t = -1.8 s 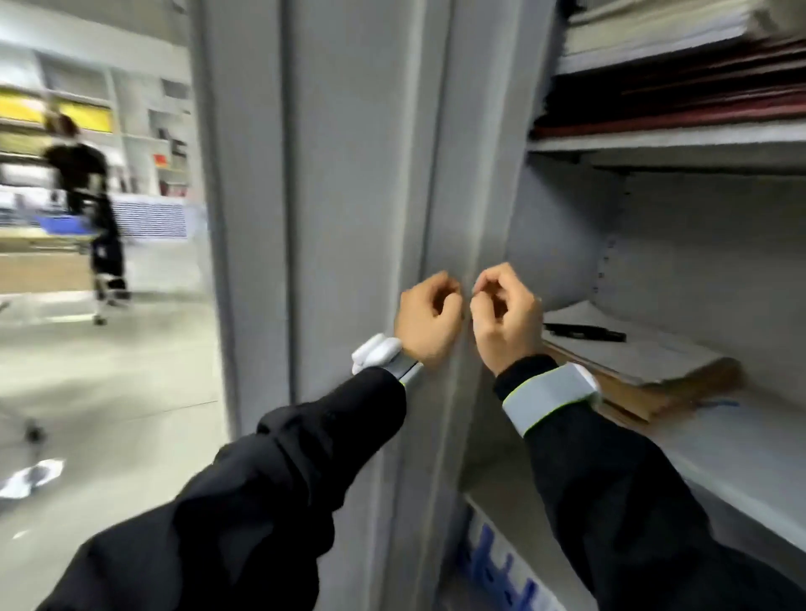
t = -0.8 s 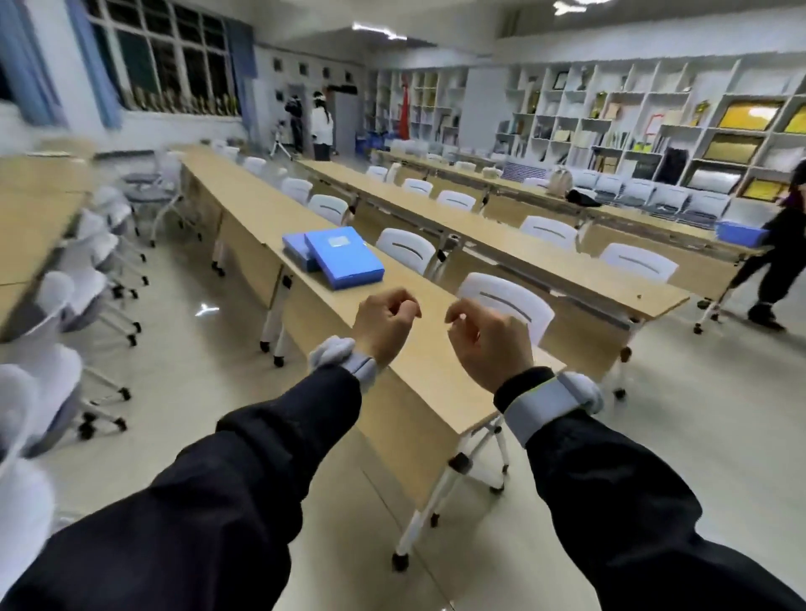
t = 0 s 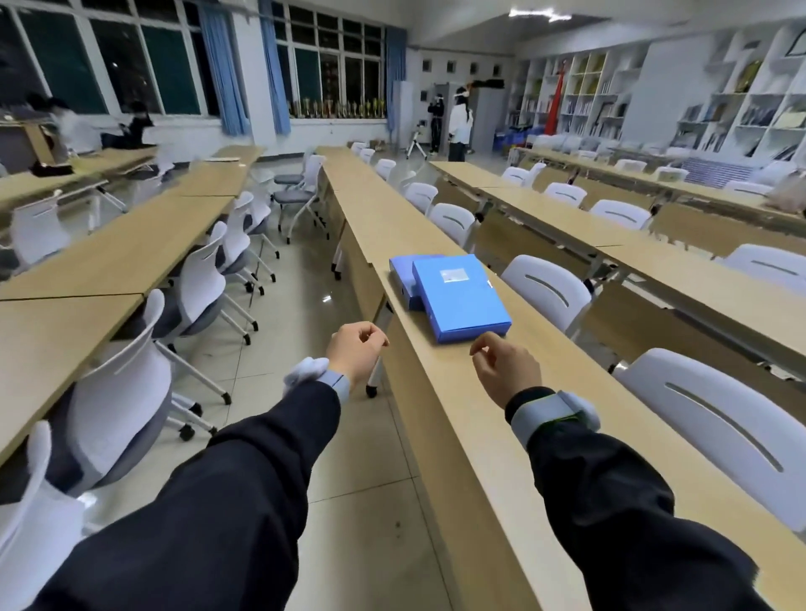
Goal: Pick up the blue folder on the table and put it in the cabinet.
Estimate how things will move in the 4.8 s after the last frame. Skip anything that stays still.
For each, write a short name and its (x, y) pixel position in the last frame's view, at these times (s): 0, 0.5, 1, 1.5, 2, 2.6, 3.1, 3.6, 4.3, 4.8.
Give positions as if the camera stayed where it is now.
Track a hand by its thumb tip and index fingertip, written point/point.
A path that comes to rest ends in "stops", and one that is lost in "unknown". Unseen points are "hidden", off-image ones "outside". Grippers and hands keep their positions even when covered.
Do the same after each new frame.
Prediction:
bright blue box folder with white front label: (458, 297) (458, 297) (458, 297) (451, 297) (452, 301) (467, 272) (537, 251) (702, 318) hidden hidden
left hand: (376, 338)/(390, 348) (405, 305)/(414, 310) (415, 289)/(417, 291) (434, 295)/(422, 308) (432, 287)/(425, 306) (442, 248)/(441, 267) (507, 224)/(510, 240) (681, 269)/(678, 297) unknown
right hand: (479, 353)/(473, 353) (486, 313)/(482, 315) (477, 288)/(480, 286) (478, 296)/(497, 292) (479, 288)/(500, 302) (498, 258)/(502, 282) (569, 245)/(564, 279) (755, 342)/(716, 381) unknown

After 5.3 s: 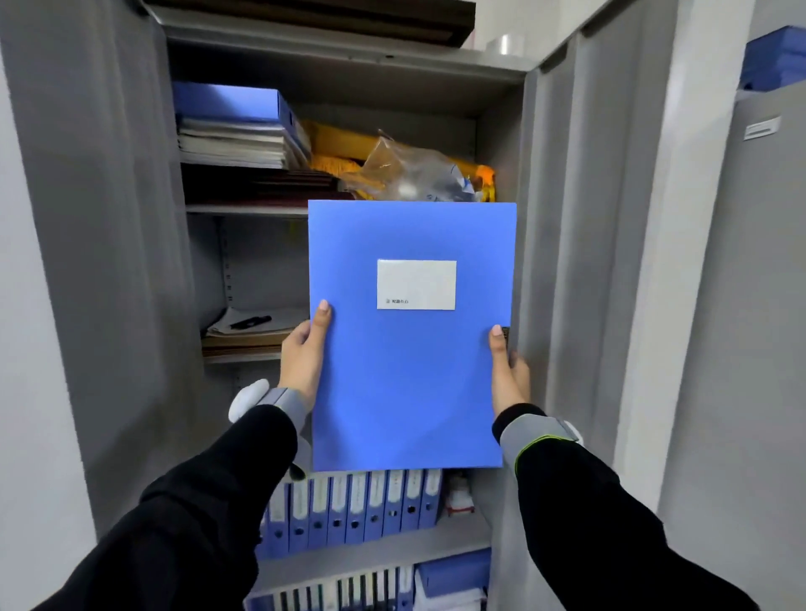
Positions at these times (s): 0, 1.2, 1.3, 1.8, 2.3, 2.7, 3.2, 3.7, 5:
bright blue box folder with white front label: (411, 335) (375, 285) (370, 286) (357, 286) (369, 280) (397, 278) (406, 278) (405, 275) hidden
left hand: (330, 304)/(339, 326) (332, 271)/(336, 278) (326, 272)/(332, 281) (331, 278)/(324, 284) (363, 282)/(362, 280) (396, 294)/(384, 282) (403, 299)/(393, 288) (396, 293)/(389, 289) outside
right hand: (489, 328)/(477, 353) (423, 277)/(417, 285) (417, 277)/(411, 284) (385, 300)/(402, 298) (376, 269)/(382, 263) (394, 272)/(413, 250) (407, 294)/(420, 274) (408, 281)/(415, 267) outside

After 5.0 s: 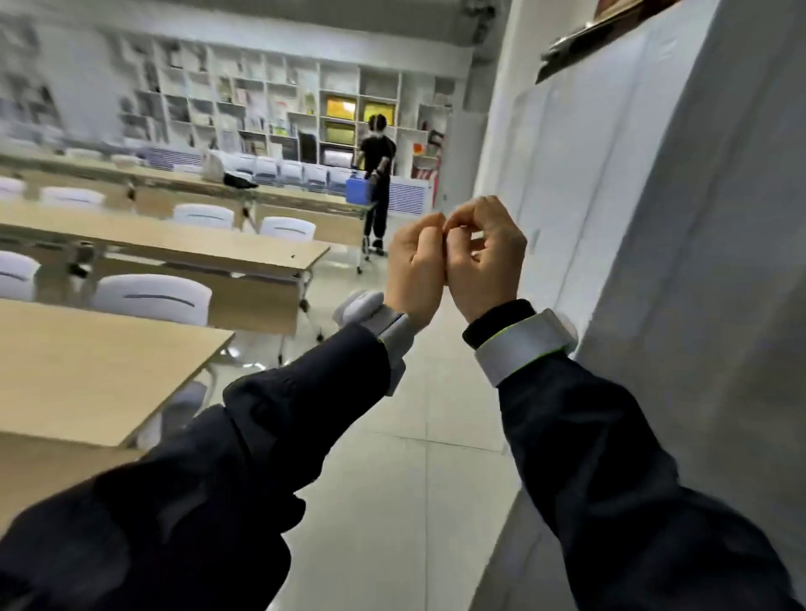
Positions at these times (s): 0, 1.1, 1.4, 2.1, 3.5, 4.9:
left hand: (439, 242)/(455, 257) outside outside outside outside outside
right hand: (466, 232)/(450, 230) outside outside outside outside outside

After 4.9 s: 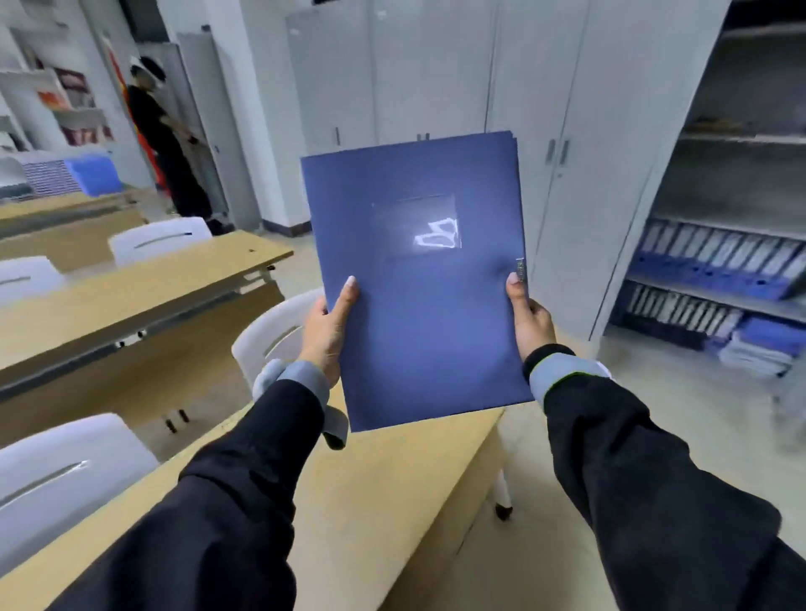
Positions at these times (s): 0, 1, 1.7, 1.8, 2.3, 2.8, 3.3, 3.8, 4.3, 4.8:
dull blue box folder with clear pocket: (426, 282) outside outside outside outside outside (804, 91) outside outside outside
left hand: (357, 279)/(366, 285) outside outside outside (804, 82)/(798, 88) (793, 77)/(782, 79) (798, 80)/(783, 83) outside outside outside
right hand: (510, 276)/(502, 315) outside outside outside outside outside outside outside outside outside

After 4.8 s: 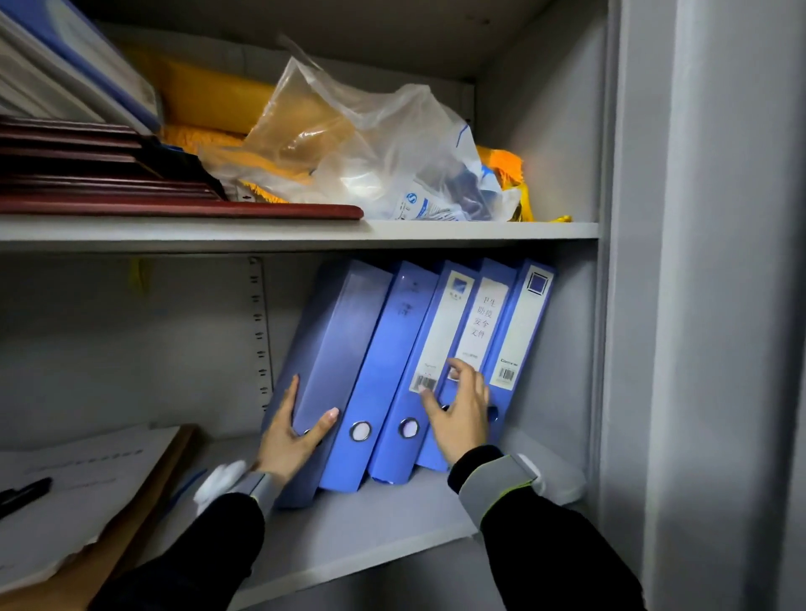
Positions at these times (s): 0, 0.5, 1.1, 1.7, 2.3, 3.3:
bright blue box folder with white front label: (382, 375) (383, 375) (407, 369) (435, 366) (427, 364) (427, 364)
dull blue box folder with clear pocket: (326, 378) (332, 378) (353, 374) (382, 370) (368, 367) (368, 366)
blue box folder with logo and barcode spine label: (426, 372) (427, 372) (446, 365) (472, 360) (465, 358) (465, 358)
blue box folder with handwritten spine label: (472, 353) (470, 364) (484, 359) (505, 356) stops
blue box folder with dark square spine label: (515, 353) (513, 358) (521, 353) (540, 353) stops
left hand: (336, 411)/(297, 374) (349, 417)/(300, 377) (379, 408)/(326, 379) (412, 401)/(356, 378) (401, 385)/(340, 351) (409, 382)/(347, 335)
right hand: (422, 387)/(448, 358) (461, 429)/(516, 393) (492, 431)/(529, 380) (473, 400)/(513, 373) (470, 386)/(502, 350) (440, 381)/(464, 340)

